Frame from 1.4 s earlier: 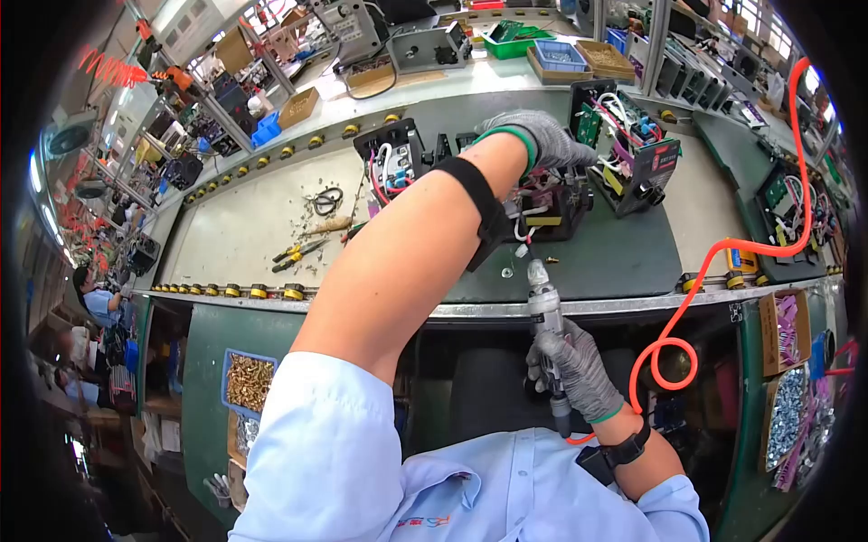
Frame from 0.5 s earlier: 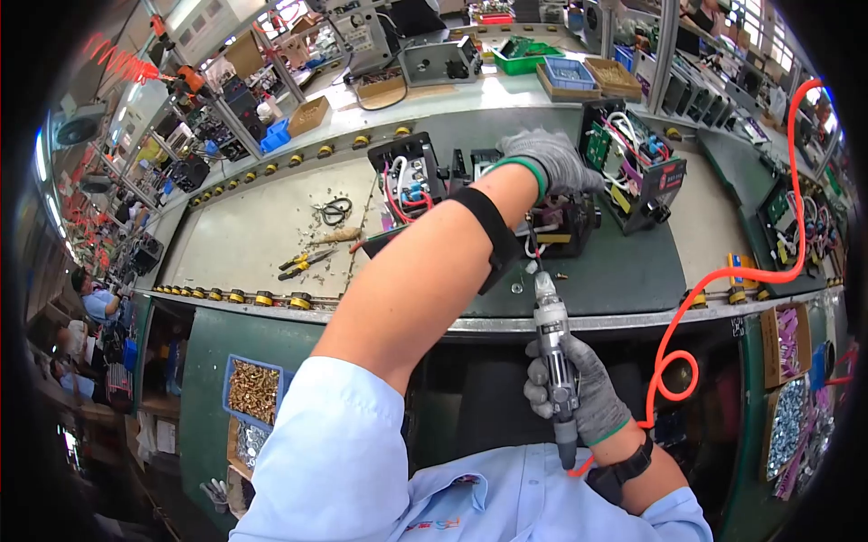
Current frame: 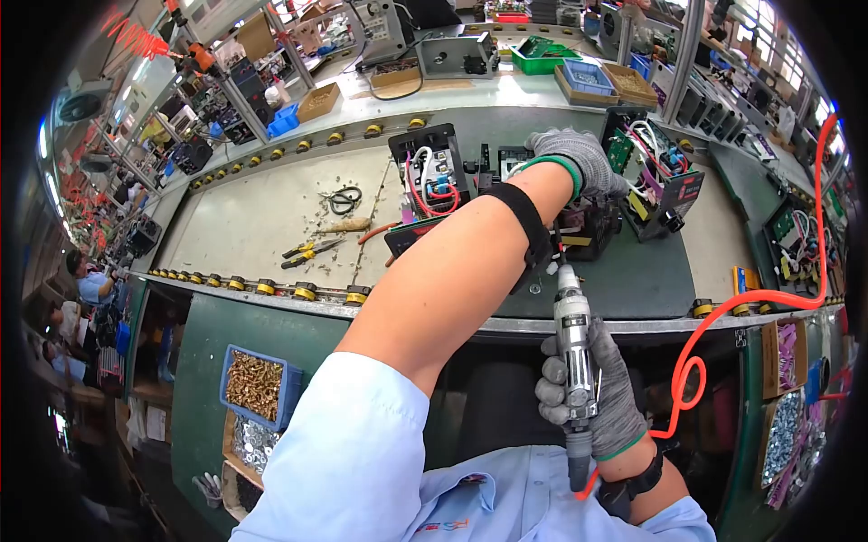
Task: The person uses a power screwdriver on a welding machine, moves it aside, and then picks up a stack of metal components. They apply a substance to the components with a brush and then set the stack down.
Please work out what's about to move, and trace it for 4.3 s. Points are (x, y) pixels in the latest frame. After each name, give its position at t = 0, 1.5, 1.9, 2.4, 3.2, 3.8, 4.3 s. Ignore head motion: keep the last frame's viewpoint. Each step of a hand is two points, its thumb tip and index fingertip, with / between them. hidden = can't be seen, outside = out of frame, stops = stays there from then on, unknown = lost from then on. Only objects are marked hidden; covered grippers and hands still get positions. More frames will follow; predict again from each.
silver pneumatic screwdriver with white nose: (575, 355) (565, 346) (565, 350) (571, 354) (590, 373) (589, 323) (516, 288)
open black welding machine: (570, 217) (570, 217) (570, 217) (570, 217) (557, 199) (562, 160) (562, 160)
open black welding machine: (429, 183) (429, 183) (429, 183) (429, 183) (429, 183) (429, 183) (467, 203)
left hand: (625, 191)/(581, 158) (584, 215)/(572, 160) (586, 213)/(573, 155) (566, 144)/(533, 108) (505, 182)/(480, 173) (414, 285)/(404, 259) (409, 157)/(414, 163)
right hand: (607, 323)/(552, 345) (596, 322)/(544, 341) (596, 315)/(544, 336) (597, 316)/(552, 342) (619, 336)/(564, 364) (603, 334)/(568, 326) (522, 283)/(499, 278)

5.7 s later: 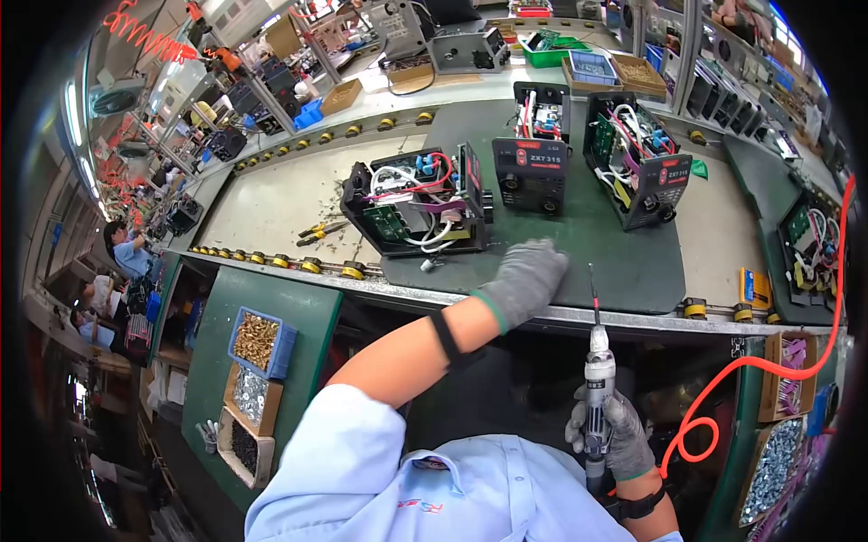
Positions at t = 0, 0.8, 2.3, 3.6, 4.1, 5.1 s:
silver pneumatic screwdriver with white nose: (598, 393) (538, 387) (529, 389) (486, 342) (481, 335) (493, 349)
open black welding machine: (418, 203) (418, 203) (418, 203) (428, 216) (437, 217) (427, 222)
left hand: (549, 272)/(553, 262) (488, 248)/(491, 267) (457, 238)/(463, 247) (456, 169)/(461, 125) (457, 215)/(467, 139) (455, 225)/(462, 160)
right hand: (616, 400)/(582, 394) (547, 389)/(528, 391) (545, 384)/(517, 396) (482, 348)/(483, 361) (479, 340)/(480, 356) (482, 346)/(487, 356)

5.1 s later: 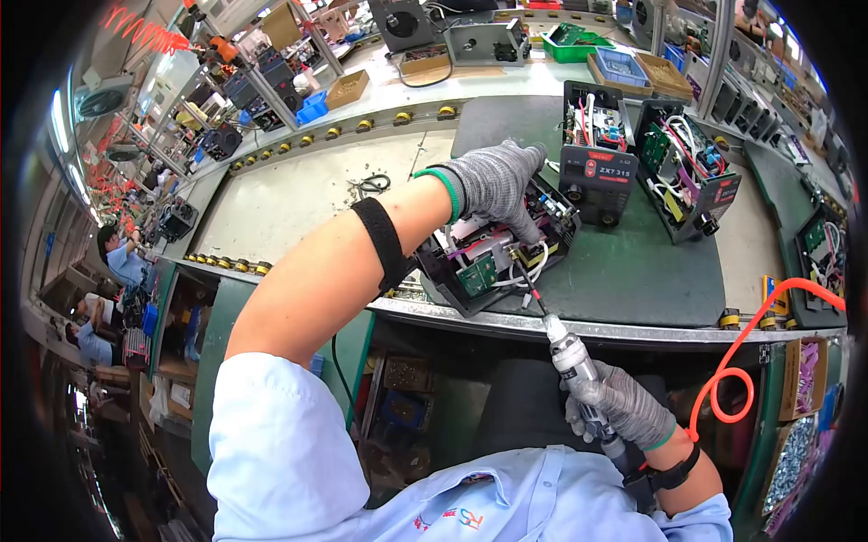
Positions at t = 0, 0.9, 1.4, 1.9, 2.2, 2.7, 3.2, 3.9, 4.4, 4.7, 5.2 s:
silver pneumatic screwdriver with white nose: (582, 383) (575, 388) (589, 390) (579, 379) (578, 380) (585, 398) (598, 415) (772, 375) hidden hidden hidden
open black welding machine: (496, 241) (493, 241) (496, 242) (490, 241) (490, 242) (484, 249) (493, 262) (470, 214) (476, 163) stops
left hand: (532, 246)/(528, 169) (525, 250)/(529, 165) (530, 255)/(535, 167) (525, 251)/(529, 162) (525, 249)/(528, 161) (487, 155)/(464, 79) (447, 313)/(404, 277) (402, 236)/(403, 222) unknown
right hand: (579, 386)/(568, 388) (603, 372)/(559, 400) (627, 359)/(571, 404) (620, 342)/(563, 393) (615, 343)/(564, 389) (622, 349)/(565, 387) (617, 382)/(574, 411) (776, 382)/(779, 377) (343, 31)/(364, 55) (757, 278)/(740, 273) (743, 295)/(739, 281)

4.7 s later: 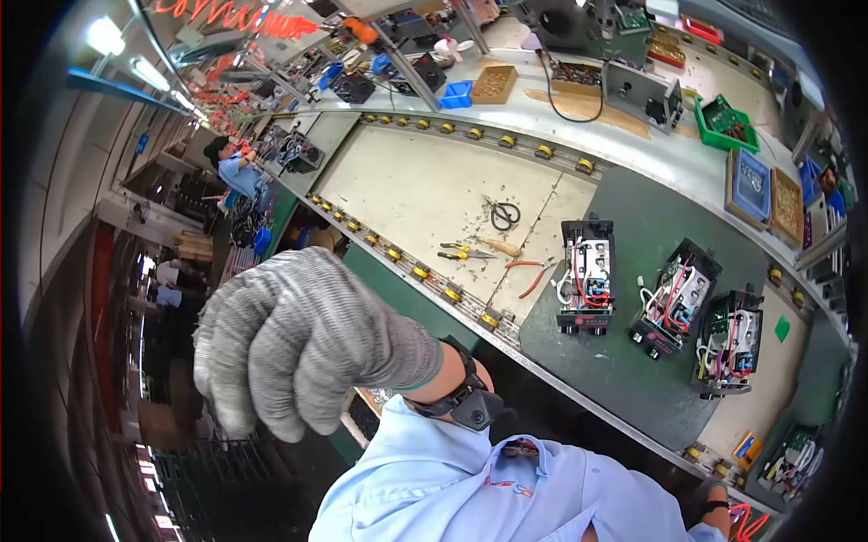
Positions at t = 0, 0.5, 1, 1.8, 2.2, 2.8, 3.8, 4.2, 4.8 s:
grey pneumatic screwdriver with green collar: hidden hidden hidden hidden (517, 180) (562, 212) (556, 150) (672, 172) (664, 226)
open black welding machine: (675, 298) (675, 298) (675, 298) (675, 298) (675, 298) (675, 298) (675, 298) (675, 298) (655, 331)
open black welding machine: (586, 276) (586, 276) (586, 276) (586, 276) (586, 276) (575, 294) (589, 274) stops
left hand: (201, 347)/(210, 392) (274, 244)/(334, 259) (453, 297)/(453, 283) (482, 304)/(486, 296) (546, 309)/(572, 339) (537, 295)/(571, 298) (613, 340)/(621, 352) (643, 330)/(646, 337) (627, 358)/(634, 345)
right hand: (659, 478)/(663, 464) (679, 463)/(692, 450) (587, 26)/(614, 30) outside (497, 166)/(507, 163) (549, 209)/(558, 201) (532, 133)/(540, 130) (649, 158)/(659, 151) (647, 215)/(661, 206)

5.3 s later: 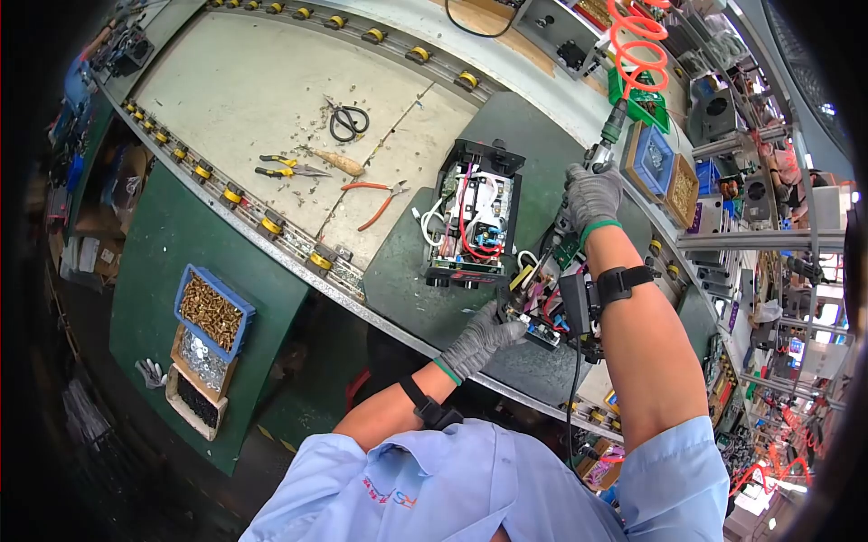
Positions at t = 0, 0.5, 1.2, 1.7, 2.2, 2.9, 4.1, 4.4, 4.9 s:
grey pneumatic screwdriver with green collar: (586, 183) (575, 175) (742, 256) (658, 261) (644, 260) (645, 259) outside outside hidden
open black welding machine: (548, 294) (548, 293) (570, 252) stops
open black welding machine: (618, 318) (618, 318) (618, 318) (613, 347) (598, 346) (598, 346) hidden hidden (624, 325)
left hand: (524, 324)/(522, 307) (525, 322)/(523, 306) (608, 345)/(606, 351) (593, 374)/(594, 357) (584, 371)/(587, 356) (580, 369)/(581, 354) (307, 298)/(321, 301) (330, 293)/(345, 302) (477, 252)/(459, 262)
right hand: (569, 170)/(586, 166) (561, 161)/(574, 152) (734, 238)/(738, 236) (649, 243)/(658, 238) (634, 250)/(650, 241) (631, 248)/(647, 240) unknown

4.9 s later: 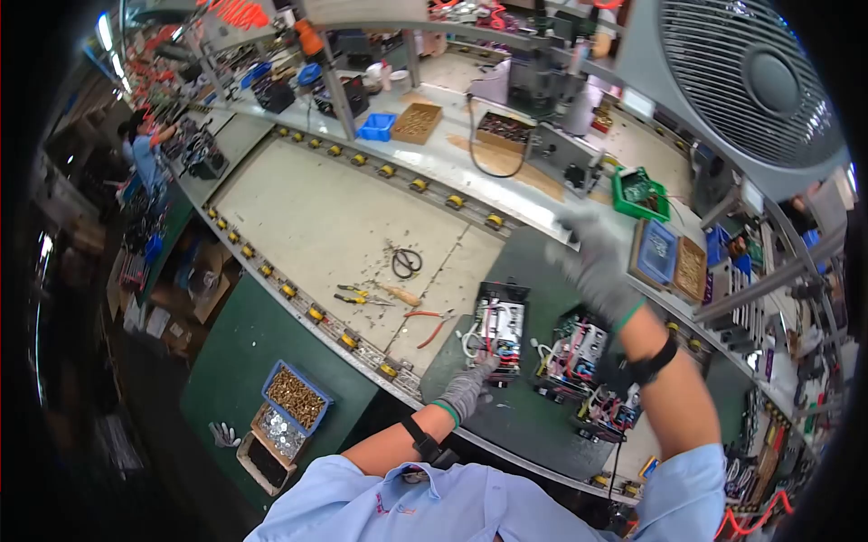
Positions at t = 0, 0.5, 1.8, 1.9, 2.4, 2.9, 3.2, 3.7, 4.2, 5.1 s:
open black welding machine: (572, 354) (572, 354) (572, 354) (575, 358) (543, 391) (519, 393) (516, 394) (530, 393) stops
open black welding machine: (496, 332) (483, 319) (505, 333) stops
open black welding machine: (610, 408) (610, 408) (610, 408) (610, 408) (610, 408) (610, 408) (610, 408) (614, 396) (629, 412) (627, 406)
left hand: (498, 360)/(489, 368) (471, 336)/(449, 326) (497, 370)/(471, 345) (536, 398)/(519, 390) (524, 389)/(508, 385) (492, 388)/(472, 360) (487, 389)/(477, 359) (592, 447)/(576, 439) (665, 398)/(650, 379) (614, 396)/(614, 360)
right hand: (550, 249)/(561, 219) (519, 377)/(520, 344) (554, 319)/(564, 291) (587, 305)/(600, 291) (585, 376)/(594, 379) (519, 423)/(521, 381) (523, 421)/(524, 380) (638, 362)/(646, 352) (664, 417)/(656, 417) (616, 424)/(639, 394)

